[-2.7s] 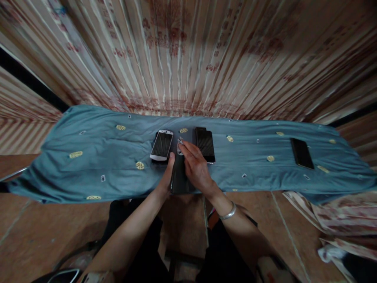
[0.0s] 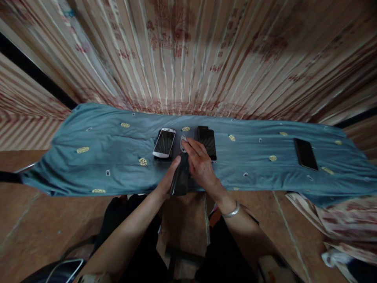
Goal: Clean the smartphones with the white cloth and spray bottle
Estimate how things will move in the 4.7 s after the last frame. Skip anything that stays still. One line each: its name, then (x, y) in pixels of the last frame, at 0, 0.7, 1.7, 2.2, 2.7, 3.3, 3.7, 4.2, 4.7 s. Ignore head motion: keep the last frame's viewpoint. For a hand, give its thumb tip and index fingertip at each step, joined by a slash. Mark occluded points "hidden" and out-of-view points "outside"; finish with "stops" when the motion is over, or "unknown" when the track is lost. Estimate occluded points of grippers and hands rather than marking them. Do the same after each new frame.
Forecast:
large black smartphone: (181, 171) (172, 162) (172, 161) (165, 158) (163, 157) (165, 156) (174, 159) (177, 161) (177, 161)
dark green phone case: (181, 171) (172, 162) (172, 161) (165, 158) (163, 157) (165, 156) (174, 159) (177, 161) (177, 161)
white cloth: (183, 145) (183, 150) (181, 154) (175, 162) (176, 164) (173, 170) (182, 157) (181, 156) (176, 156)
left hand: (180, 156)/(188, 152) (163, 151)/(173, 146) (162, 152)/(174, 148) (155, 148)/(166, 144) (156, 146)/(167, 145) (155, 146)/(170, 147) (166, 148)/(177, 145) (169, 148)/(182, 146) (169, 150)/(182, 146)
right hand: (190, 154)/(179, 140) (187, 159)/(179, 146) (187, 163)/(177, 150) (183, 171)/(172, 158) (184, 173)/(171, 160) (180, 180)/(168, 168) (187, 167)/(176, 155) (187, 164)/(175, 151) (183, 167)/(170, 155)

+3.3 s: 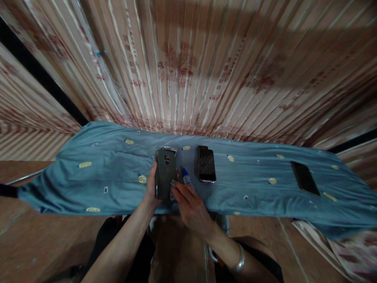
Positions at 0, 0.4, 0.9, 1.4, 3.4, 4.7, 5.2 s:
large black smartphone: (166, 175) (175, 177) (178, 180) (178, 180) (175, 176) (180, 180) (182, 184)
dark green phone case: (166, 175) (175, 177) (178, 180) (178, 180) (175, 176) (180, 180) (182, 184)
white cloth: (174, 189) (183, 176) (182, 175) (177, 175) (169, 191) (183, 174) (178, 178)
left hand: (158, 163)/(172, 165) (168, 166)/(178, 164) (171, 166)/(183, 164) (170, 168)/(183, 165) (165, 165)/(179, 166) (172, 168)/(183, 167) (175, 171)/(184, 168)
right hand: (180, 200)/(169, 187) (187, 186)/(177, 174) (188, 184)/(177, 170) (183, 187)/(172, 174) (172, 207)/(159, 206) (185, 191)/(172, 178) (186, 188)/(176, 175)

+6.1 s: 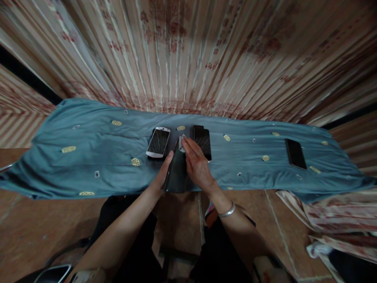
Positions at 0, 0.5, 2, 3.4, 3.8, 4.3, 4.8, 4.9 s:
large black smartphone: (178, 167) (178, 168) (175, 165) (171, 160) (169, 158) (175, 165) stops
dark green phone case: (178, 167) (178, 168) (175, 165) (171, 160) (169, 158) (175, 165) stops
white cloth: (182, 144) (180, 144) (183, 146) (178, 146) (172, 152) (175, 148) (180, 145) (180, 145)
left hand: (173, 151)/(185, 148) (174, 152)/(184, 148) (168, 150)/(179, 148) (162, 147)/(174, 143) (159, 147)/(169, 143) (166, 149)/(173, 144) (167, 150)/(180, 147) (166, 149)/(179, 146)
right hand: (189, 155)/(180, 139) (189, 156)/(179, 139) (190, 156)/(181, 141) (185, 156)/(175, 143) (181, 161)/(168, 150) (182, 158)/(170, 145) (187, 154)/(177, 141) (188, 154)/(178, 141)

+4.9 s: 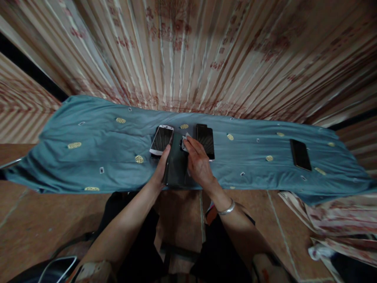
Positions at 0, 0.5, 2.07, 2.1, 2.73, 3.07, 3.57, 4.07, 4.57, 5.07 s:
large black smartphone: (178, 162) (171, 155) (166, 152) (166, 152) (171, 155) (176, 160) (184, 151) (180, 161) (181, 164) (181, 165)
dark green phone case: (178, 162) (171, 155) (166, 152) (166, 152) (171, 155) (176, 160) (184, 151) (180, 161) (181, 164) (181, 165)
white cloth: (185, 143) (173, 152) (167, 172) (168, 172) (187, 163) (197, 167) stops
left hand: (169, 147)/(182, 144) (161, 145)/(170, 141) (154, 141)/(173, 140) (154, 141)/(173, 140) (163, 141)/(174, 145) (176, 146)/(183, 153) (188, 160)/(180, 146) (177, 150)/(176, 153) (178, 151)/(175, 157) (180, 151)/(178, 156)
right hand: (191, 152)/(181, 139) (181, 162)/(169, 150) (176, 181)/(162, 180) (177, 180)/(163, 180) (190, 158)/(188, 156) (190, 152)/(186, 152) (187, 150)/(188, 159) (194, 147)/(201, 160) (199, 143)/(201, 156) (201, 142)/(202, 158)

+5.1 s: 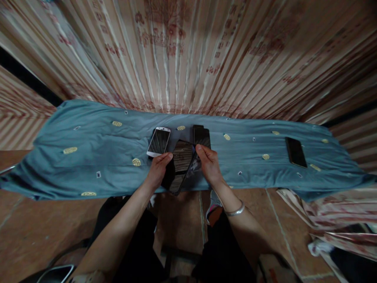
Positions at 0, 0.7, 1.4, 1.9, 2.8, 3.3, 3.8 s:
large black smartphone: (178, 167) (175, 161) (178, 162) (178, 166) (180, 164) (168, 151) (165, 150)
dark green phone case: (178, 167) (175, 161) (178, 162) (178, 166) (180, 164) (168, 151) (165, 151)
left hand: (177, 153)/(176, 158) (170, 150)/(170, 154) (172, 151)/(172, 156) (172, 153)/(173, 158) (176, 152)/(174, 156) (159, 143)/(160, 146) unknown
right hand: (197, 144)/(199, 159) (188, 150)/(195, 162) (193, 155)/(191, 140) (196, 153)/(190, 148) (194, 147)/(190, 147) (173, 170)/(178, 179) (171, 170)/(172, 179)

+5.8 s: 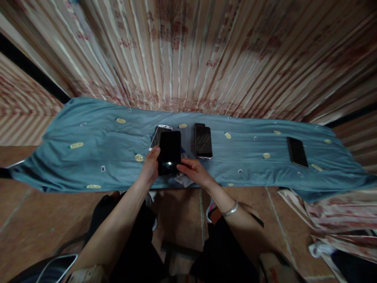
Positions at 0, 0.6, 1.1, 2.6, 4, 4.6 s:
large black smartphone: (170, 151) (180, 152) (190, 149) (164, 149) (171, 155) (175, 162)
dark green phone case: (168, 165) (164, 157) (169, 159) (182, 147) (182, 147) hidden
white cloth: (183, 180) (183, 180) (183, 180) (183, 180) (165, 151) (173, 144)
left hand: (161, 146)/(163, 148) (161, 149)/(161, 148) (164, 151)/(164, 150) (156, 142)/(174, 148) (161, 152)/(170, 147) (169, 155)/(180, 151)
right hand: (175, 166)/(178, 172) (186, 162)/(196, 170) (198, 157)/(202, 160) unknown

